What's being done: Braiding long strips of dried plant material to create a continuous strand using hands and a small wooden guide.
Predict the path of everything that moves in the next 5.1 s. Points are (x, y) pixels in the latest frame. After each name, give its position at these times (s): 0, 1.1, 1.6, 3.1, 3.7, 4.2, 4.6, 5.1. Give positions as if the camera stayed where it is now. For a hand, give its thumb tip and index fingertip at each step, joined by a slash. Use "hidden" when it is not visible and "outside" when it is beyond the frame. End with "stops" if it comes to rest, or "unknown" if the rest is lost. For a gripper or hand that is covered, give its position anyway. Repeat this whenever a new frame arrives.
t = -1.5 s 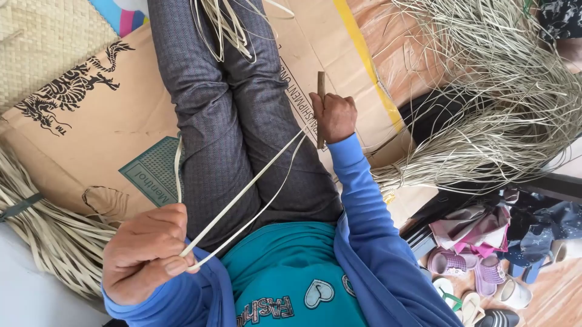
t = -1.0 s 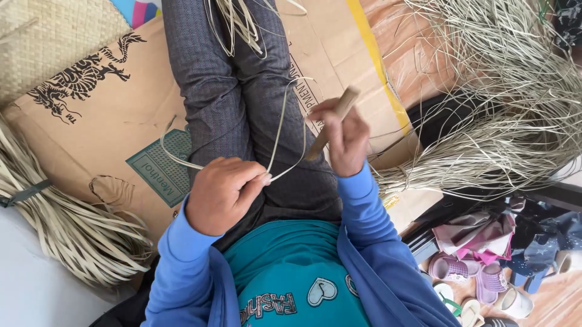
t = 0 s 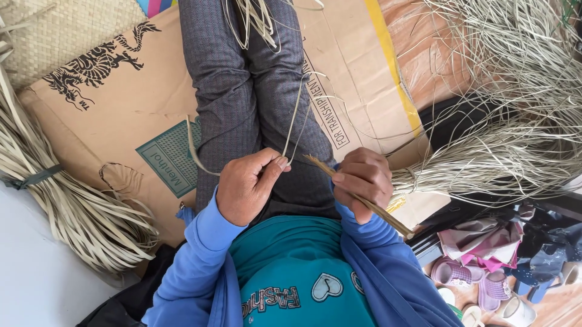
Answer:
small wooden stick: (360, 196) (298, 147) (300, 175) (301, 145) (315, 143) (308, 117) (362, 86) (310, 176)
pair of long dried plant strips: (286, 162) (287, 167) (281, 172) (291, 187) (285, 174) (277, 213) (257, 216) (274, 156)
left hand: (280, 159)/(281, 175) (290, 163)/(291, 183) (283, 169)/(282, 190) (287, 186)/(266, 206) (281, 171)/(262, 193) (277, 205)/(251, 227) (256, 211)/(243, 230) (274, 156)/(265, 176)
right hand: (364, 220)/(335, 179) (285, 148)/(287, 153) (286, 189)/(281, 166) (281, 136)/(304, 147) (303, 144)/(295, 150) (292, 107)/(314, 119) (354, 70)/(364, 86) (296, 182)/(281, 169)

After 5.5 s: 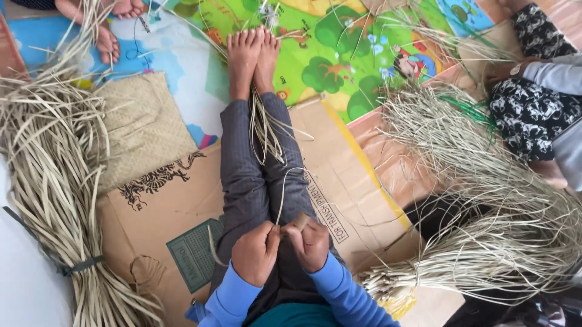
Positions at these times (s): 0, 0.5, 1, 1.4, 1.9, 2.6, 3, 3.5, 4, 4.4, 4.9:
small wooden stick: (294, 226) (291, 231) (321, 201) (357, 190) (295, 227) (347, 200) (331, 236) (292, 234) (318, 210) (361, 185) (297, 233)
pair of long dried plant strips: (276, 227) (281, 232) (277, 241) (245, 233) (285, 229) (258, 271) (276, 235) (287, 242) (292, 261) (257, 239) (288, 234)
left hand: (276, 230)/(270, 247) (282, 237)/(274, 243) (277, 241)/(276, 254) (245, 235)/(247, 243) (285, 235)/(278, 245) (253, 266)/(258, 282) (273, 233)/(278, 242) (285, 243)/(282, 247) (292, 257)/(286, 273) (253, 236)/(260, 254) (290, 234)/(281, 244)
right hand: (288, 225)/(281, 230) (280, 218)/(299, 233) (312, 190)/(326, 203) (353, 180)/(358, 193) (289, 215)/(292, 228) (341, 186)/(351, 202) (328, 233)/(317, 225) (277, 226)/(292, 232) (307, 197)/(323, 208) (357, 178)/(356, 177) (289, 217)/(300, 234)

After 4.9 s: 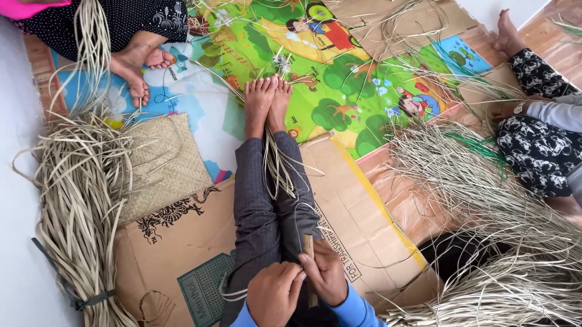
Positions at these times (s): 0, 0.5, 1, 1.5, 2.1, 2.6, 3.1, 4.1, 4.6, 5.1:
small wooden stick: (310, 269) (334, 231) (337, 262) (289, 261) (290, 264) (338, 241) (317, 252) (323, 276) (337, 247) (315, 254)
pair of long dried plant strips: (301, 271) (273, 304) (269, 255) (279, 263) (276, 270) (167, 285) (274, 264) (292, 274) (297, 261) (301, 263)
left hand: (303, 271)/(294, 281) (271, 297)/(273, 312) (263, 255)/(263, 264) (280, 270)/(272, 272) (275, 273)/(269, 277) (160, 282)/(167, 280) (275, 251)/(272, 236) (304, 262)/(316, 275) (302, 262)/(300, 259) (304, 260)/(304, 260)
right hand: (302, 253)/(313, 270) (326, 216)/(337, 230) (326, 251)/(324, 256) (279, 251)/(274, 251) (277, 250)/(294, 267) (326, 230)/(343, 244) (305, 242)/(320, 257) (306, 278)/(315, 263) (339, 238)/(319, 243) (305, 243)/(316, 260)

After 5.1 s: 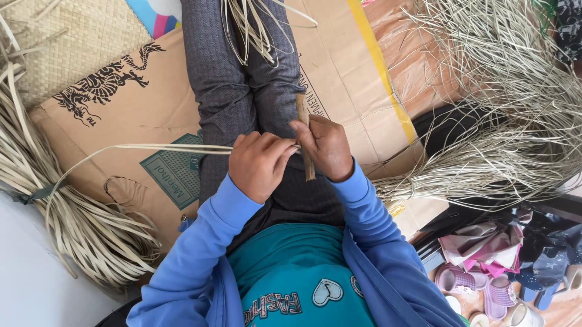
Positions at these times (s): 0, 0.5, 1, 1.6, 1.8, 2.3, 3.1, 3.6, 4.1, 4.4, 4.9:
small wooden stick: (306, 136) (300, 140) (317, 127) (383, 114) (317, 147) (301, 147) (317, 128) (374, 102) (293, 147) (307, 129) (353, 103)
pair of long dried plant strips: (289, 147) (286, 148) (287, 168) (263, 158) (283, 151) (279, 152) (276, 176) (254, 173) (284, 160) (283, 180) (267, 179)
left hand: (293, 146)/(293, 144) (289, 149)/(287, 147) (287, 165)/(286, 176) (264, 155)/(265, 160) (283, 152)/(280, 154) (279, 151)/(283, 161) (278, 176)/(268, 191) (255, 174)/(249, 188) (282, 162)/(275, 172) (284, 179)/(270, 194) (266, 180)/(258, 196)
right hand: (294, 123)/(306, 142) (286, 128)/(308, 145) (304, 117)/(322, 128) (396, 93)/(367, 111) (312, 123)/(295, 146) (287, 143)/(298, 151) (305, 114)/(324, 132) (373, 85)/(377, 103) (277, 136)/(296, 151) (292, 116)/(312, 130) (352, 86)/(355, 103)

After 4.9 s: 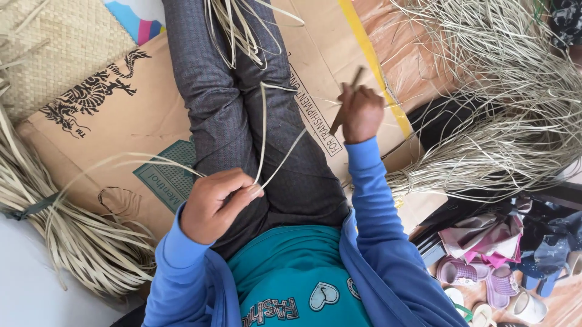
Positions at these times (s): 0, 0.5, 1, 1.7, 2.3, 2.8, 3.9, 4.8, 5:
small wooden stick: (346, 101) (278, 159) (339, 102) (279, 153) (419, 108) (307, 152) (305, 133) (304, 133) (308, 128)
pair of long dried plant strips: (259, 185) (273, 175) (206, 233) (277, 177) (219, 163) (274, 150) (274, 157) (267, 160) (266, 164)
left hand: (259, 187)/(251, 203) (274, 179)/(260, 193) (207, 238)/(205, 246) (280, 178)/(266, 194) (222, 169)/(228, 171) (276, 150)/(277, 155) (275, 159)/(270, 171) (268, 162)/(264, 174) (267, 166)/(263, 179)
right hand: (344, 83)/(348, 101) (260, 153)/(279, 159) (330, 85)/(341, 99) (263, 145)/(282, 155) (428, 112)/(391, 102) (286, 143)/(278, 142) (292, 118)/(287, 116) (293, 120)/(290, 117) (297, 116)/(292, 111)

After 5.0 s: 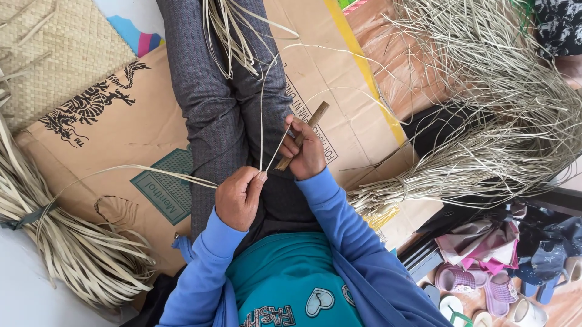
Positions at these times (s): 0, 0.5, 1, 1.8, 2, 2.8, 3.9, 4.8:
small wooden stick: (303, 136) (319, 118) (323, 113) (278, 153) (290, 140) (345, 106) (297, 142) (292, 148)
pair of long dried plant strips: (263, 172) (252, 181) (250, 168) (271, 173) (264, 190) (211, 199) (229, 185) (239, 180)
left hand: (263, 174)/(259, 186) (251, 182)/(248, 195) (250, 170)/(252, 180) (271, 175)/(266, 187) (264, 190)/(252, 209) (206, 201)/(218, 209) (230, 181)/(229, 201) (240, 177)/(238, 197)
right hand: (292, 124)/(288, 120) (311, 105)/(307, 99) (315, 105)/(308, 120) (261, 143)/(285, 156) (278, 126)/(296, 147) (338, 102)/(326, 98) (293, 147)/(293, 138) (289, 156)/(297, 145)

